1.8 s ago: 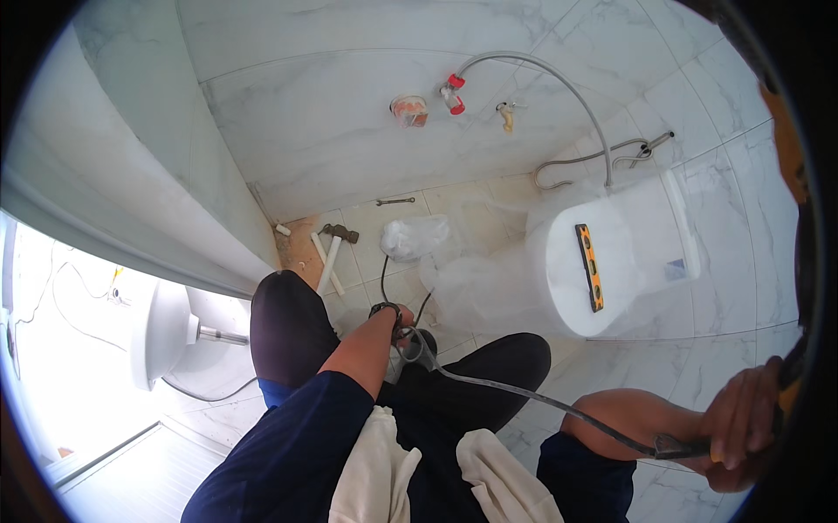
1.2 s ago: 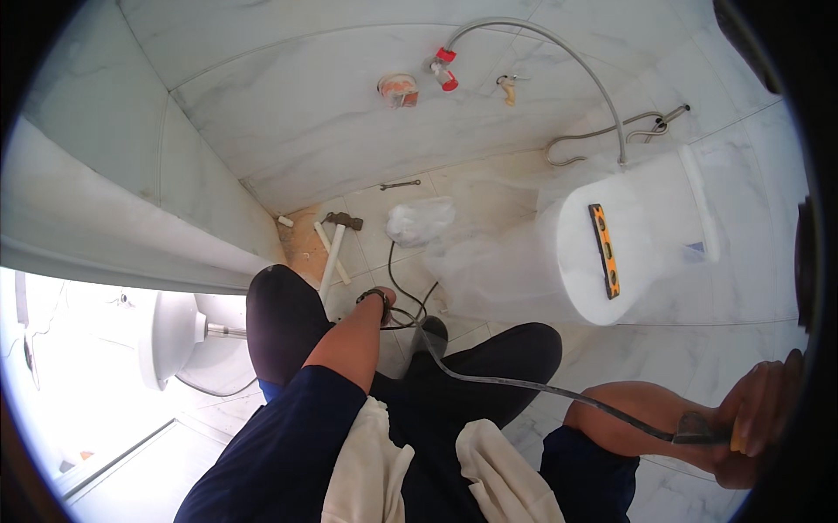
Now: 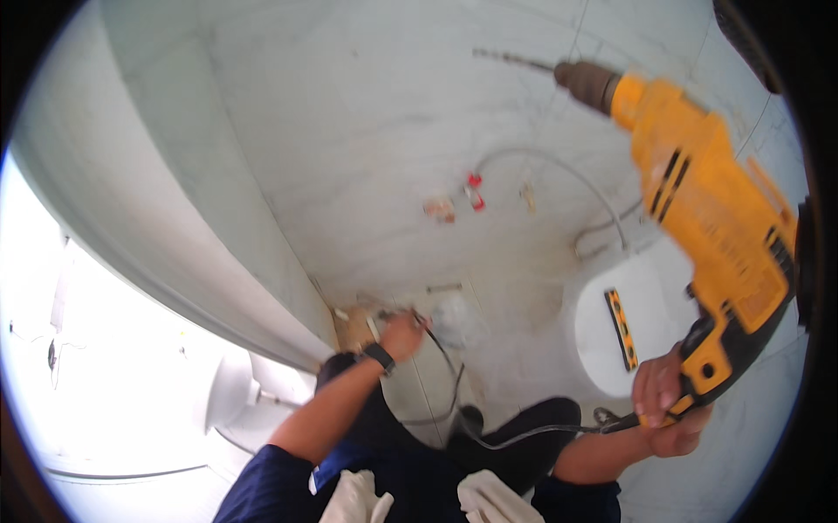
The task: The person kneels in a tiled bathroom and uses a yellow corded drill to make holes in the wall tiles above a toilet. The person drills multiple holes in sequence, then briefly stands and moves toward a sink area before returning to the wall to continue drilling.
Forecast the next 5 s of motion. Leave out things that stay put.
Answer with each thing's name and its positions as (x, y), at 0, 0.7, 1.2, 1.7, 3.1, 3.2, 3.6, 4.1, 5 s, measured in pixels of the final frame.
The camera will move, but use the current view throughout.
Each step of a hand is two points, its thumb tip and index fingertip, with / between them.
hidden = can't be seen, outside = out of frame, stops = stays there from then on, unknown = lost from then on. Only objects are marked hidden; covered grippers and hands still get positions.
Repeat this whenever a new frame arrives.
yellow corded power drill: (707, 209) (521, 250) (609, 221) (642, 204) (607, 201) (607, 202) (608, 202) (614, 199) (613, 193)
left hand: (435, 324)/(416, 306) (500, 138)/(534, 168) (611, 145)/(613, 155) (635, 124)/(632, 142) (594, 129)/(591, 146) (595, 130)/(591, 147) (595, 126)/(594, 154) (595, 120)/(597, 152) (627, 104)/(576, 89)
right hand: (672, 427)/(677, 362) (512, 360)/(544, 306) (589, 297)/(599, 274) (639, 277)/(637, 249) (598, 268)/(606, 241) (598, 267)/(605, 242) (598, 267)/(607, 240) (603, 267)/(614, 236) (611, 261)/(619, 228)

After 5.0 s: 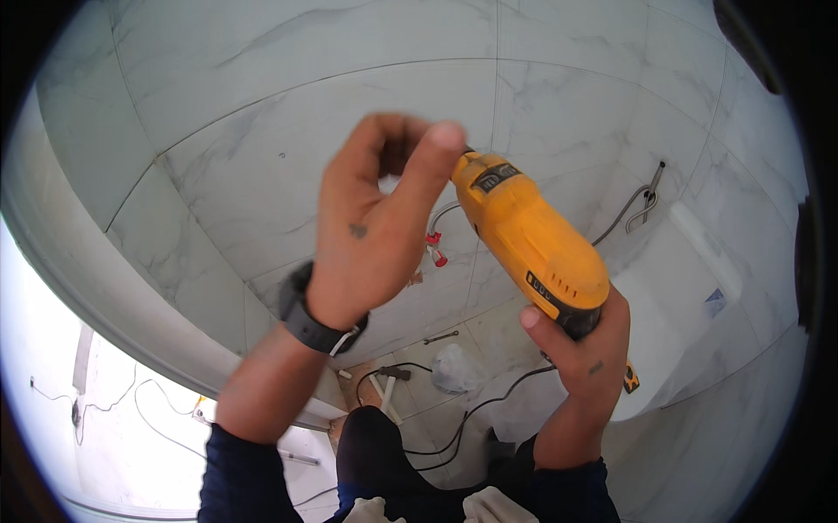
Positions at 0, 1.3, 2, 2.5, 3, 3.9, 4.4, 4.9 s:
yellow corded power drill: (526, 235) (498, 197) (501, 206) (505, 207) (501, 210) (499, 206) stops
left hand: (475, 150)/(443, 146) (591, 321)/(582, 291) (593, 322)/(587, 300) (593, 325)/(594, 305) (587, 341)/(586, 307) (591, 324)/(592, 302) (590, 322)/(583, 298) (592, 322)/(589, 295)
right hand: (527, 311)/(546, 269) (542, 307)/(560, 288) (537, 317)/(565, 285) (551, 315)/(579, 289) (546, 327)/(572, 281) (540, 319)/(569, 277) (534, 321)/(558, 287) (537, 319)/(569, 283)

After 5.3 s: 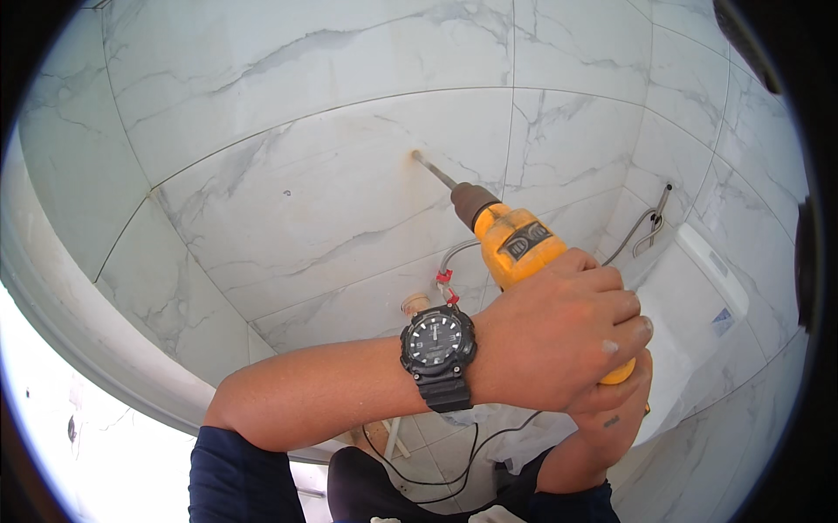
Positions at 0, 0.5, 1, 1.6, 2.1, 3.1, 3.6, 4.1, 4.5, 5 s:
right hand: (560, 368)/(590, 323) (561, 366)/(589, 325) (554, 371)/(588, 330) (559, 373)/(587, 328) (558, 369)/(581, 335) (553, 367)/(580, 334) (553, 368)/(583, 337) (558, 360)/(578, 339) (554, 361)/(576, 336) (548, 369)/(585, 331)

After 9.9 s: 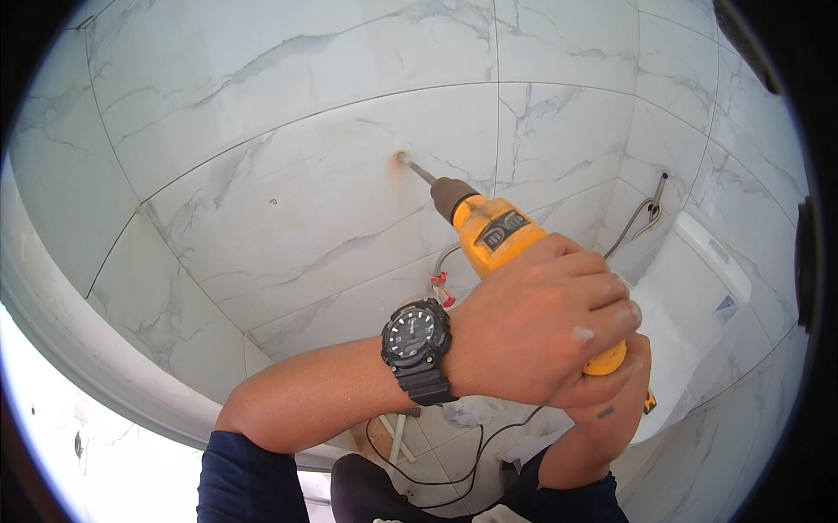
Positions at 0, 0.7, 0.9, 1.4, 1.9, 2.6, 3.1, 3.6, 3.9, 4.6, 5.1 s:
yellow corded power drill: (503, 238) (502, 239) (502, 238) (505, 236) (502, 237) (502, 235) (500, 237) (500, 238) (498, 237) (539, 223) (510, 248)
left hand: (619, 361)/(611, 326) (617, 360)/(614, 323) (617, 361)/(614, 322) (618, 358)/(612, 322) (613, 361)/(610, 323) (615, 359)/(612, 321) (614, 362)/(610, 323) (614, 359)/(609, 324) (614, 367)/(610, 331) (615, 385)/(597, 353) (617, 382)/(623, 349)
right hand: (549, 355)/(570, 325) (548, 354)/(571, 323) (550, 352)/(573, 321) (547, 355)/(576, 323) (547, 357)/(576, 321) (545, 356)/(576, 322) (545, 356)/(575, 324) (544, 359)/(573, 324) (548, 359)/(583, 316) (600, 373)/(635, 336) (576, 364)/(613, 327)

